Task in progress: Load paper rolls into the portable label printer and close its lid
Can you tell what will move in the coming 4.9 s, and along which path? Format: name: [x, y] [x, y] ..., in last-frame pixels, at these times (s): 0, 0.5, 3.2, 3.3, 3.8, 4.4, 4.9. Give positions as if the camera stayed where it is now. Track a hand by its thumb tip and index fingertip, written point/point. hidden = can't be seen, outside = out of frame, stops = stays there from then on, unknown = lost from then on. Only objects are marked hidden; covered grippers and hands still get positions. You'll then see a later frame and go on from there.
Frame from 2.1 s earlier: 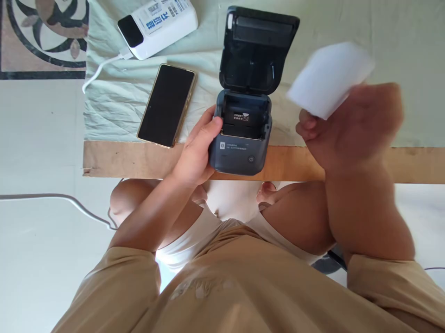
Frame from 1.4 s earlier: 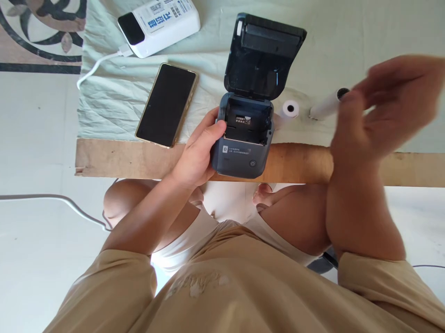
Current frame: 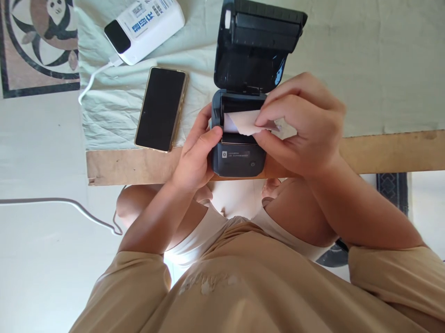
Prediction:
dark portable label printer: [241, 118] [241, 119] [239, 127] [237, 129] [237, 130] [246, 121] [245, 123]
thin paper roll with wide black core: [245, 123] [242, 132] [240, 158] [238, 160] [235, 162] [249, 130] [253, 135]
left hand: [220, 115]/[223, 107] [232, 145]/[226, 108] [207, 111]/[221, 118] [201, 107]/[220, 118] [208, 112]/[217, 124] [230, 131]/[233, 115] [237, 148]/[245, 113]
right hand: [261, 123]/[257, 136] [274, 139]/[266, 113] [246, 142]/[239, 83] [245, 148]/[240, 89] [240, 160]/[235, 105] [260, 107]/[267, 99] [258, 138]/[252, 133]

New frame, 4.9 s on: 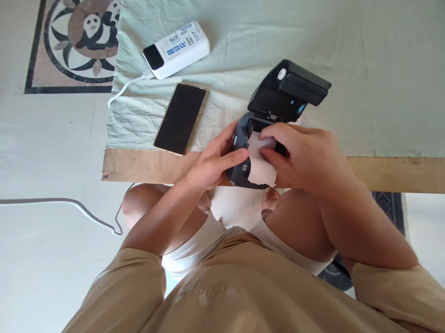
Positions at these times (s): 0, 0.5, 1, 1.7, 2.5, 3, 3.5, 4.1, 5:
thin paper roll with wide black core: [261, 148] [381, 83] [362, 98] [341, 111] stops
thicker paper roll with narrow core: [289, 123] [289, 123] [289, 123] [292, 121] [309, 116] [301, 117] [328, 117] [259, 135] [256, 150]
left hand: [250, 157]/[257, 129] [247, 148]/[249, 128] [250, 147]/[251, 130] [248, 142]/[249, 132] [244, 143]/[247, 132] [246, 141]/[247, 133] [247, 144]/[248, 132] [246, 145]/[247, 132] [256, 166]/[245, 121]
right hand: [265, 150]/[260, 146] [371, 94]/[359, 86] [333, 115]/[353, 92] [276, 133]/[284, 109] [303, 114]/[298, 106] [288, 116]/[295, 105] [308, 128]/[320, 73] [270, 138]/[265, 140] [296, 130]/[310, 84]

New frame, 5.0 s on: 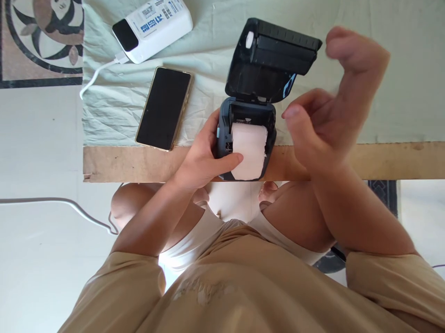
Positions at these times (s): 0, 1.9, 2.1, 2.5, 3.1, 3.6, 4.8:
thin paper roll with wide black core: [348, 87] [348, 87] [348, 87] [348, 87] [348, 87] [348, 87] [359, 73]
thicker paper roll with narrow core: [249, 141] [240, 171] [243, 164] [255, 133] [255, 144] [323, 97] [294, 111]
left hand: [249, 158]/[236, 108] [204, 102]/[235, 121] [203, 104]/[232, 121] [230, 119]/[243, 119] [235, 128]/[241, 108] [231, 120]/[230, 102] [231, 122]/[230, 104]
right hand: [293, 114]/[311, 50] [247, 163]/[246, 103] [251, 151]/[263, 110] [232, 126]/[234, 109] [254, 150]/[253, 129] [300, 103]/[304, 98] [345, 92]/[391, 22]

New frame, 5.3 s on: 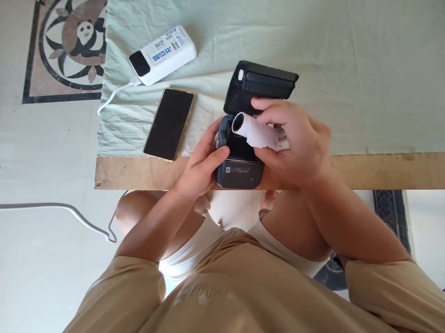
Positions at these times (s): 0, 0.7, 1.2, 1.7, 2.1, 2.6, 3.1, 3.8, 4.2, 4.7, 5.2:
dark portable label printer: [243, 141] [243, 140] [245, 144] [243, 150] [240, 149] [240, 149] [240, 145] [247, 139] [252, 144] [246, 140] [246, 140]
thin paper roll with wide black core: [256, 131] [237, 152] [245, 165] [241, 181] [239, 177] [241, 178] [239, 170] [249, 148] [250, 155] [365, 92] [334, 102]
left hand: [225, 140]/[228, 119] [228, 156]/[230, 118] [234, 158]/[228, 121] [229, 147]/[236, 134] [235, 141]/[237, 137] [228, 135]/[232, 136] [222, 126]/[226, 136] [231, 132]/[240, 128] [232, 144]/[244, 131] [231, 134]/[236, 121] [230, 138]/[236, 123]
right hand: [265, 142]/[248, 127] [234, 167]/[237, 170] [259, 144]/[258, 147] [246, 163]/[240, 133] [242, 159]/[235, 132] [248, 154]/[239, 140] [250, 155]/[245, 133] [280, 127]/[278, 134] [251, 156]/[244, 148] [346, 90]/[350, 90] [318, 122]/[340, 85]

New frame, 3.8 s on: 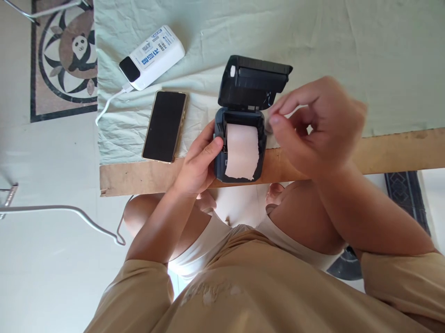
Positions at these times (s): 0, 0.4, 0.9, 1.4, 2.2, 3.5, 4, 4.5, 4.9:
thin paper roll with wide black core: [243, 142] [246, 149] [364, 70] [333, 86] [335, 90] stops
thicker paper roll with narrow core: [281, 113] [281, 113] [281, 113] [281, 113] [290, 100] [301, 107] [280, 119] [263, 135] [241, 139]
left hand: [223, 127]/[234, 123] [226, 140]/[239, 126] [223, 130]/[230, 116] [224, 134]/[229, 118] [224, 134]/[231, 119] [224, 131]/[228, 118] [226, 131]/[229, 120] [229, 140]/[230, 119] [233, 142]/[229, 118]
right hand: [273, 116]/[272, 124] [248, 150]/[241, 143] [344, 71]/[347, 70] [316, 108]/[337, 67] [288, 102]/[293, 91] [292, 87]/[288, 100] [268, 115]/[267, 99] [257, 143]/[263, 119] [245, 136]/[251, 147]

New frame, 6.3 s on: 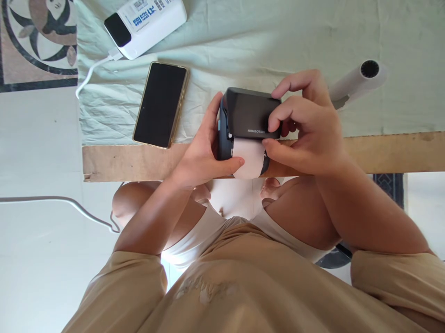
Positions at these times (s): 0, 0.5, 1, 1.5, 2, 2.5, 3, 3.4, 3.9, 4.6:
dark portable label printer: [248, 130] [250, 130] [247, 130] [248, 132] [247, 130] [250, 128] [253, 117] [254, 124] [249, 121] [249, 120]
thicker paper roll with narrow core: [248, 157] [245, 166] [242, 162] [242, 163] [244, 160] [244, 156] [249, 130] [254, 138] [323, 89] [297, 104]
left hand: [247, 156]/[224, 91] [229, 157]/[228, 94] [233, 132]/[236, 110] [235, 133]/[231, 110] [215, 104]/[235, 114] [219, 105]/[238, 115] [234, 112]/[242, 110] [235, 119]/[230, 96] [230, 110]/[220, 94] [226, 109]/[227, 96]
right hand: [264, 138]/[265, 134] [250, 150]/[251, 97] [249, 153]/[246, 99] [248, 151]/[247, 100] [248, 151]/[247, 97] [258, 146]/[270, 86] [259, 109]/[275, 115] [252, 141]/[247, 123] [306, 86]/[313, 80] [336, 90]/[358, 50]

